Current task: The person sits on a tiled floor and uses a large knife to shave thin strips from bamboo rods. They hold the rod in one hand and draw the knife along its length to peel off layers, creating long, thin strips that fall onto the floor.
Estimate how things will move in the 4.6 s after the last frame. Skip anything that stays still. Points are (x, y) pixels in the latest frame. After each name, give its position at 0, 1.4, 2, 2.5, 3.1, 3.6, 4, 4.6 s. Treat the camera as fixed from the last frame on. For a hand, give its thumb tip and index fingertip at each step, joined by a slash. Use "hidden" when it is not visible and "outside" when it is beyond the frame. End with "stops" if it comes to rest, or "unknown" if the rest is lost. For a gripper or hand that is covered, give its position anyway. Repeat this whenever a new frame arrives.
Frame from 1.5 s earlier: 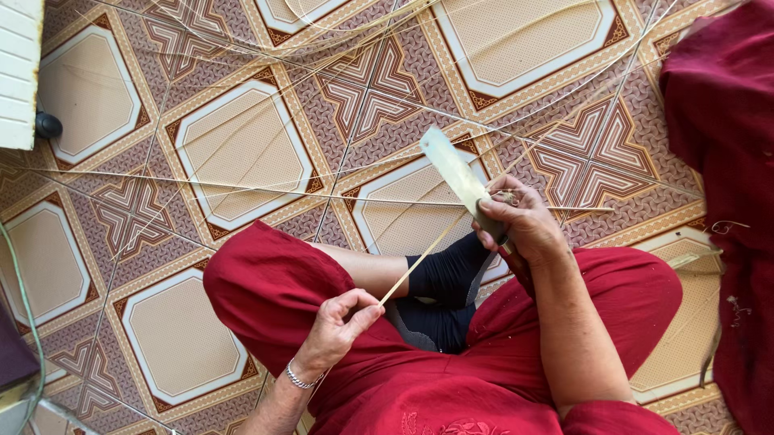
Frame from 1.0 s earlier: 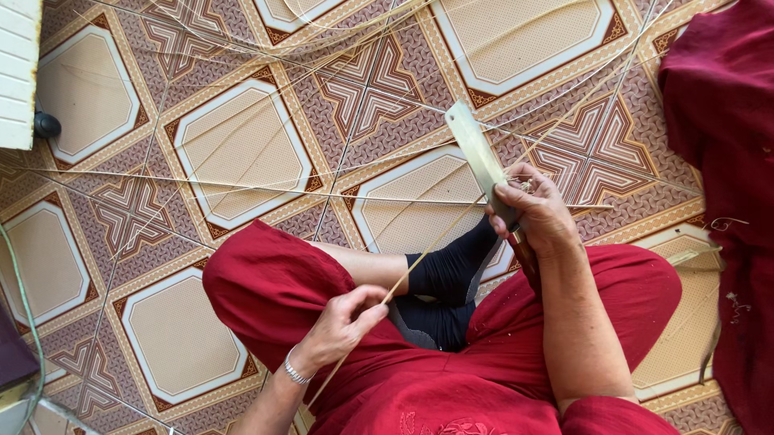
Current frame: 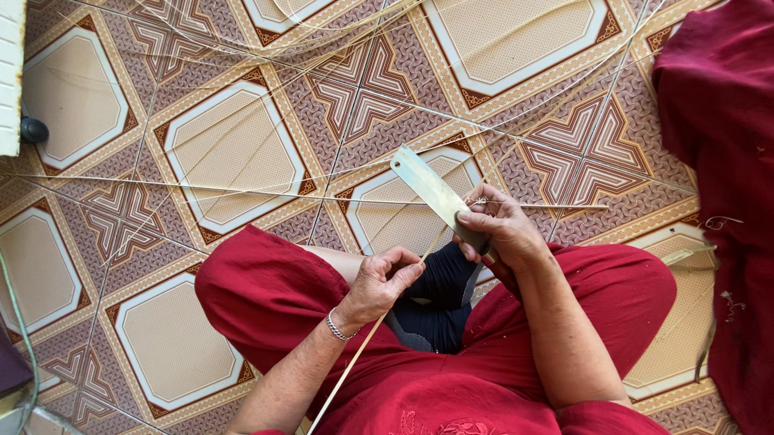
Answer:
large knife with wooden handle: (462, 221) (579, 156) (612, 156) (611, 153) (526, 174) (560, 164) (491, 210) (490, 203)
long thin bamboo strip: (433, 245) (413, 275) (404, 260) (459, 215) (437, 232) (439, 268) (446, 233) (450, 227)
left hand: (420, 271)/(421, 271) (340, 347)/(339, 345) (404, 266)/(406, 267) (456, 235)/(462, 223) (458, 211)/(462, 217) (436, 282)/(435, 275) (435, 247)/(439, 248) (423, 260)/(427, 259)
right hand: (461, 215)/(467, 207) (587, 147)/(592, 142) (618, 127)/(616, 117) (623, 133)/(623, 109) (526, 159)/(520, 144) (567, 143)/(567, 128) (489, 200)/(479, 182) (485, 191)/(488, 190)

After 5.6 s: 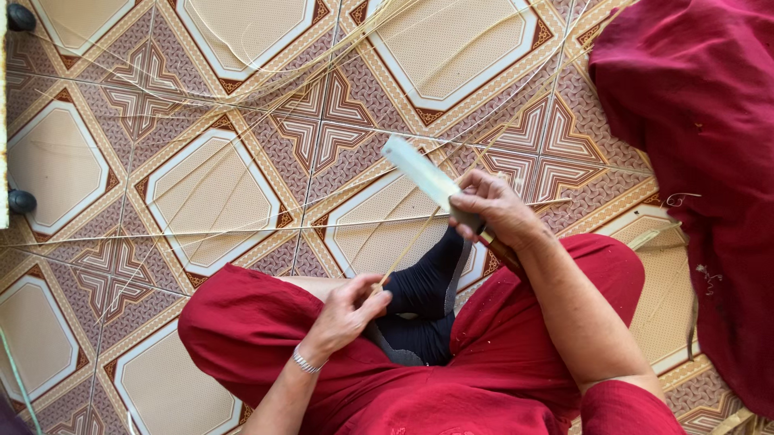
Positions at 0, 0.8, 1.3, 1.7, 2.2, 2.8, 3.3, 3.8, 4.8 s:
large knife with wooden handle: (460, 208) (465, 205) (503, 179) (508, 180) (448, 215) (413, 261) (412, 263) (427, 242) (451, 212)
long thin bamboo strip: (417, 239) (418, 237) (409, 261) (370, 270) (393, 262) (391, 272) (394, 273) (400, 272) (407, 261)
left hand: (384, 297)/(384, 287) (382, 289)/(385, 290) (358, 326)/(364, 327) (351, 301)/(357, 302) (376, 284)/(387, 285) (386, 283)/(393, 280) (391, 286)/(397, 284) (390, 293)/(397, 291) (364, 329)/(372, 327)
right hand: (455, 197)/(457, 194) (458, 191)/(463, 189) (499, 160)/(503, 157) (507, 160)/(496, 145) (443, 204)/(434, 190) (408, 253)/(404, 248) (409, 256)/(409, 248) (421, 235)/(420, 230) (447, 202)/(449, 202)

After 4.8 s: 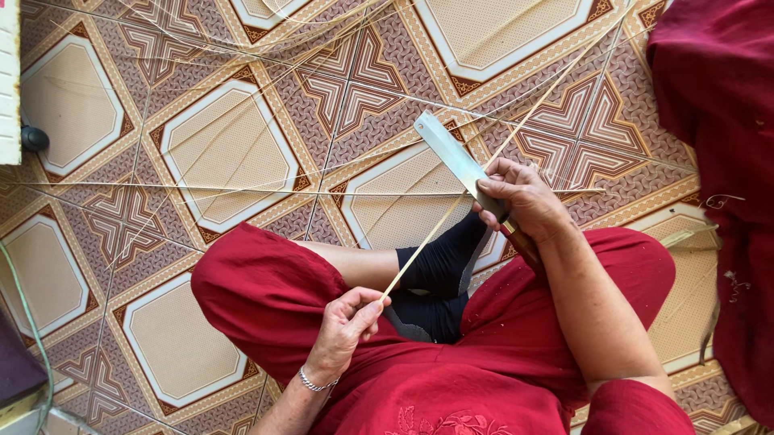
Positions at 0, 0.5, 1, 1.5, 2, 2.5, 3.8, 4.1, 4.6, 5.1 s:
large knife with wooden handle: (483, 193) (476, 203) (503, 184) (545, 171) (598, 165) (589, 159) (594, 164) (591, 165) (598, 162) (599, 155)
long thin bamboo strip: (429, 239) (396, 270) (416, 259) (277, 189) (353, 99) (316, 39) outside outside (386, 18) hidden
left hand: (379, 304)/(386, 303) (369, 311)/(376, 311) (354, 330)/(360, 333) (278, 194)/(274, 193) (376, 90)/(374, 90) (323, 32)/(320, 38) outside outside (350, 52)/(358, 47) (420, 86)/(416, 85)
right hand: (479, 182)/(481, 182) (476, 186)/(468, 170) (501, 160)/(501, 155) (548, 143)/(546, 121) (613, 136)/(606, 121) (602, 134)/(596, 121) (607, 133)/(604, 124) (604, 134)/(600, 123) (612, 126)/(608, 118) (612, 122)/(607, 110)

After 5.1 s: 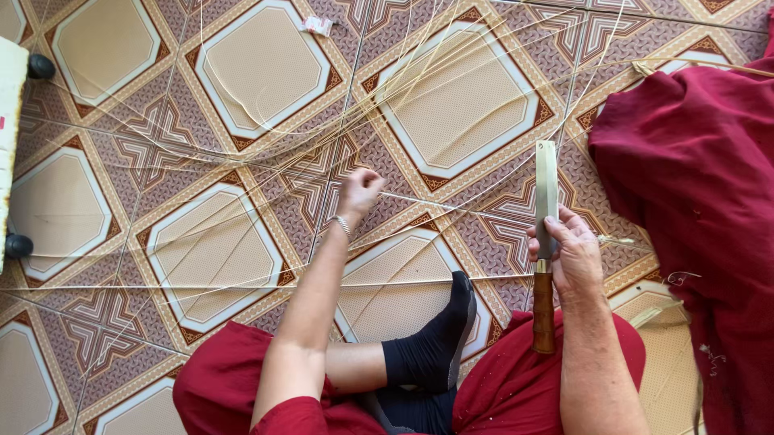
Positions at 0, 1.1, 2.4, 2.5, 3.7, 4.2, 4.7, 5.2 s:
large knife with wooden handle: (544, 245) (550, 252) (531, 255) (514, 265) (521, 256) (454, 285) (439, 288) (442, 283)
long thin bamboo strip: (450, 211) (450, 211) (450, 211) (450, 211) (399, 211) (408, 233) (407, 252) (399, 260)
left hand: (382, 180)/(378, 179) (192, 178)/(190, 188) (397, 231)/(396, 230) (399, 241)/(398, 241) (375, 227)/(371, 218) (402, 245)/(400, 244) (396, 279)/(402, 271) (362, 309)/(365, 302)
right hand: (550, 218)/(545, 205) (557, 225)/(554, 213) (534, 225)/(528, 208) (513, 234)/(503, 211) (521, 228)/(518, 208) (451, 268)/(439, 236) (438, 277)/(436, 256) (444, 279)/(442, 258)

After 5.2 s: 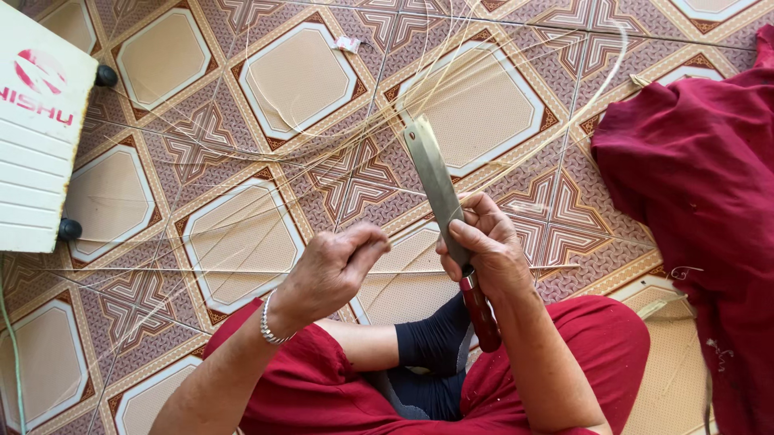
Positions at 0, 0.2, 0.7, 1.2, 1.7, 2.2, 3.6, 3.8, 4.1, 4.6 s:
large knife with wooden handle: (452, 232) (437, 246) (429, 254) (453, 243) (415, 275) (428, 269) (473, 246) (482, 241) (452, 255) (432, 271)
long thin bamboo strip: (417, 230) (403, 241) (392, 262) (385, 272) (383, 271) (390, 272) (367, 283) (358, 287) (361, 304) (384, 302)
left hand: (382, 246)/(385, 243) (353, 280)/(360, 281) (319, 330)/(329, 328) (266, 369)/(276, 374) (365, 288)/(362, 284) (362, 302)/(363, 303) (244, 363)/(247, 365) (239, 365)/(242, 366) (312, 328)/(323, 327) (372, 321)/(381, 318)
right hand: (454, 225)/(453, 212) (440, 236)/(441, 225) (425, 241)/(422, 232) (445, 225)/(448, 220) (407, 258)/(410, 252) (424, 254)/(426, 244) (472, 227)/(475, 221) (485, 223)/(486, 215) (449, 240)/(452, 230) (428, 256)/(430, 245)

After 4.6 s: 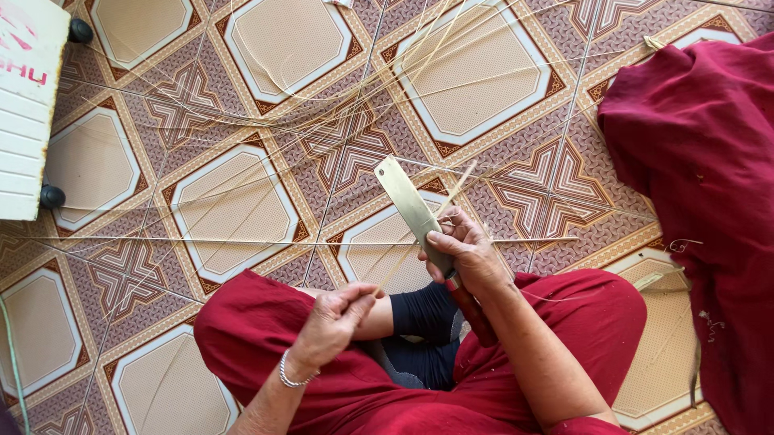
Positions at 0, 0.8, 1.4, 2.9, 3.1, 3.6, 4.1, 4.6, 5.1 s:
large knife with wooden handle: (438, 249) (435, 263) (439, 260) (517, 231) (527, 233) (561, 232) (509, 248) (525, 258) (529, 266)
long thin bamboo strip: (387, 280) (383, 261) (388, 267) (316, 202) (355, 195) (392, 212) (418, 223) stops
left hand: (376, 299)/(384, 296) (374, 279)/(374, 270) (377, 285)/(381, 270) (355, 202)/(361, 199) (385, 192)/(388, 190) (409, 211)/(410, 213) (478, 217)/(481, 214) (497, 226)/(498, 220) (501, 232)/(501, 231)
right hand: (433, 234)/(436, 223) (429, 248)/(418, 228) (434, 244)/(429, 229) (537, 191)/(506, 185) (560, 194)/(512, 183) (601, 200)/(558, 176) (535, 218)/(489, 203) (559, 241)/(505, 220) (559, 247)/(502, 231)

